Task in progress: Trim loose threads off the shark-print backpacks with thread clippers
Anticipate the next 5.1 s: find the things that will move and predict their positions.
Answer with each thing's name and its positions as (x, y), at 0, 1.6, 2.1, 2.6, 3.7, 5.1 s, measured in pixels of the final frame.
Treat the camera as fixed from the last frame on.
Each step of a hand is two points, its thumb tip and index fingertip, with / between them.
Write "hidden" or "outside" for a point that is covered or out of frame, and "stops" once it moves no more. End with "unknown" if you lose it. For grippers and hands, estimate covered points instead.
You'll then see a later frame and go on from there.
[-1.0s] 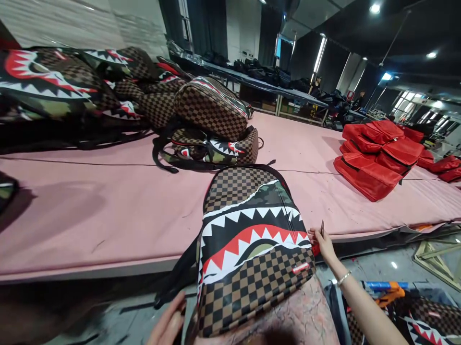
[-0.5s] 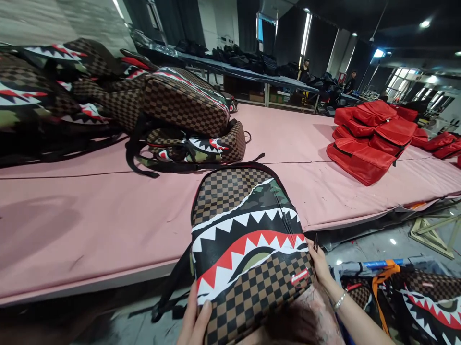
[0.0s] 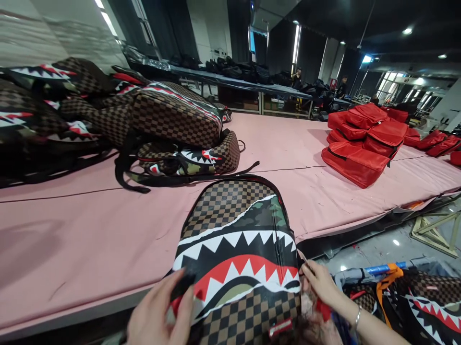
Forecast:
black thread clippers with red ribbon: (303, 261) (315, 242) (316, 273) (318, 320) (314, 309) (290, 320)
right hand: (303, 264)/(301, 269) (316, 240)/(311, 246) unknown

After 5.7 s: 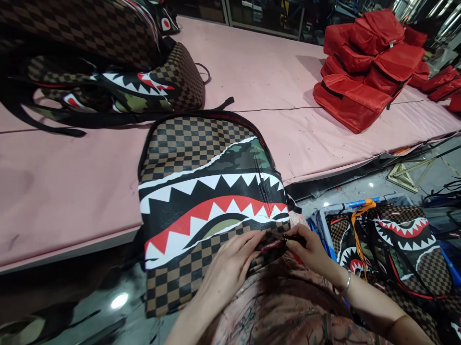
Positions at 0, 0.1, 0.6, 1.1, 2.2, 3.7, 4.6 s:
black thread clippers with red ribbon: (287, 239) (288, 243) (267, 267) (268, 261) (287, 253) (297, 234) (295, 231)
left hand: (254, 254)/(264, 237) (257, 251)/(264, 245) (251, 256)/(259, 252) (247, 264)/(255, 262) (263, 264)/(261, 250) (258, 264)/(257, 251) (255, 266)/(254, 254)
right hand: (287, 245)/(286, 241) (291, 246)/(289, 247) (276, 272)/(270, 282) (276, 272)/(270, 277) (291, 263)/(293, 260) (297, 238)/(296, 236) (297, 237)/(297, 234)

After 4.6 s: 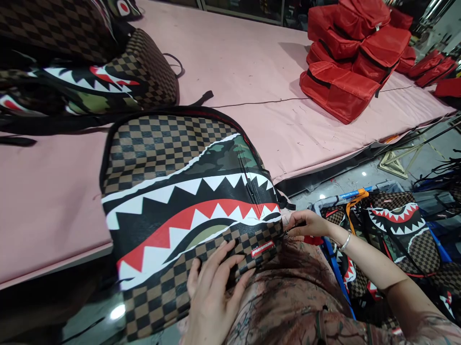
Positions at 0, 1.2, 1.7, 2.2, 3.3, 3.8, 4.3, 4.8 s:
checkered shark-print backpack: (191, 216) hidden (200, 188) (225, 166) (214, 180) (219, 180) stops
black thread clippers with red ribbon: (287, 231) (274, 216) (297, 205) (317, 195) (181, 242) (173, 246) (168, 250) (167, 249)
right hand: (289, 237)/(290, 233) (278, 218)/(276, 222) unknown

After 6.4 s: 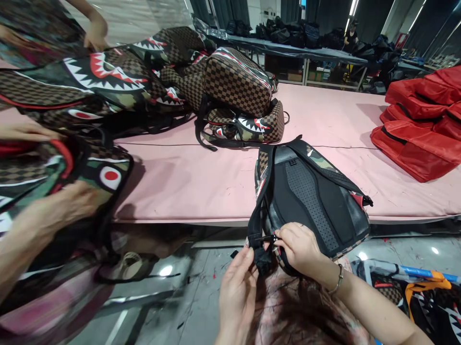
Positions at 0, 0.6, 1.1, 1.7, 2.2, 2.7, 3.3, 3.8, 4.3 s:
black thread clippers with red ribbon: (271, 239) (278, 232) (271, 238) (271, 247) (285, 239) (282, 242) (275, 250) (275, 253) (279, 264)
left hand: (256, 249)/(254, 245) (260, 251)/(258, 245) (261, 251)/(257, 244) (269, 258)/(258, 248) (265, 258)/(255, 243) (264, 257)/(255, 243) (258, 249)/(253, 241) (258, 247)/(252, 238) (275, 241)/(260, 233)
right hand: (277, 241)/(276, 242) (280, 238)/(278, 234) (277, 242)/(276, 241) (270, 244)/(261, 250) (284, 246)/(283, 236) (272, 249)/(273, 240) (264, 263)/(268, 251) (277, 252)/(263, 247) (279, 255)/(277, 256)

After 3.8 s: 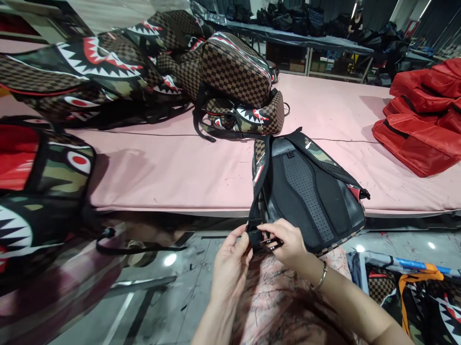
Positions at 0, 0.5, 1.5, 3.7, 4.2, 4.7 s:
checkered shark-print backpack: (306, 195) (307, 195) (308, 197) hidden hidden (298, 215)
black thread clippers with red ribbon: (269, 242) (272, 252) (287, 226) hidden hidden hidden
left hand: (251, 235)/(247, 227) (268, 230)/(255, 222) (272, 240)/(268, 234) unknown
right hand: (271, 241)/(258, 236) (273, 244)/(271, 245) (277, 232)/(284, 233) unknown

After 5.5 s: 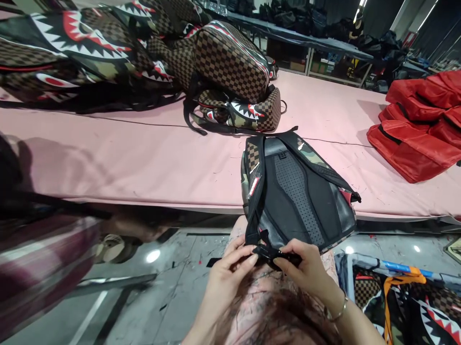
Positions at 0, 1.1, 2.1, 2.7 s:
black thread clippers with red ribbon: (284, 255) (276, 255) (284, 242) (282, 242)
right hand: (277, 263)/(280, 260) (273, 264)/(276, 258) (273, 253)/(277, 249) (273, 248)/(278, 241)

